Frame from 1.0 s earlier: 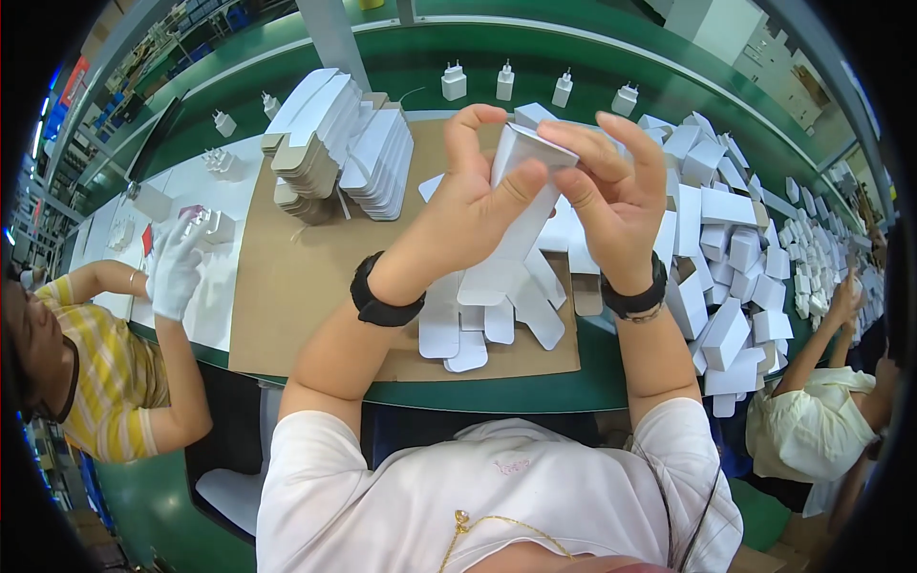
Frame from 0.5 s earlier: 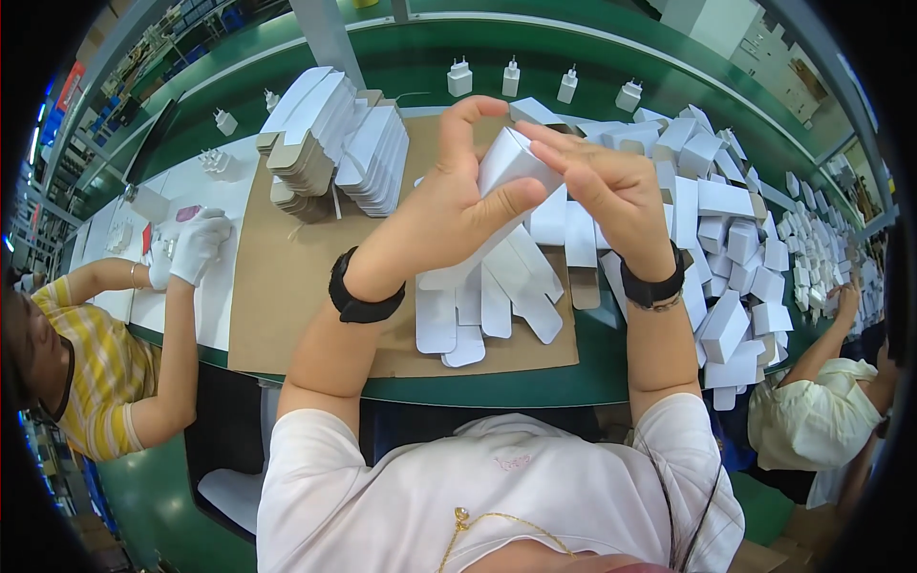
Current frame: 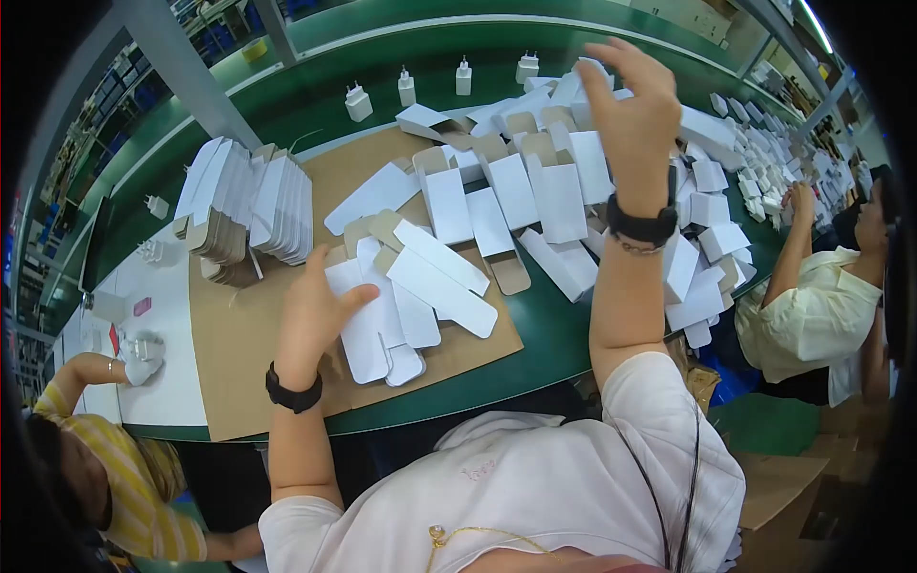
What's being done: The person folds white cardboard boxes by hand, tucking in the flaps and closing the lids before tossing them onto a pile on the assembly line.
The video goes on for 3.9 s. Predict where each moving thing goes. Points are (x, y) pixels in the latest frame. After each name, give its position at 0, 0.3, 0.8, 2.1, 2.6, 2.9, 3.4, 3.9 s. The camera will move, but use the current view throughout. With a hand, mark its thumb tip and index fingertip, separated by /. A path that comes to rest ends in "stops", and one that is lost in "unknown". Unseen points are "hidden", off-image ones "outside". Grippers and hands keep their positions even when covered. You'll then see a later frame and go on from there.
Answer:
white cardboard box: (361, 312) (350, 288) (356, 232) (368, 213) (349, 200) (477, 108) hidden hidden
white cardboard box: hidden hidden hidden hidden hidden (353, 279) (329, 257) (440, 190)
left hand: (367, 293)/(320, 248) (343, 261)/(304, 228) (382, 186)/(349, 205) (424, 207)/(367, 134) (412, 197)/(353, 124) (377, 208)/(323, 154) (330, 252)/(300, 256) (456, 205)/(424, 169)
right hand: (585, 66)/(592, 46) (419, 207)/(400, 166) (389, 203)/(382, 155) (438, 151)/(417, 126) (419, 152)/(401, 134) (520, 108)/(511, 64) (442, 151)/(429, 116) (469, 157)/(464, 142)

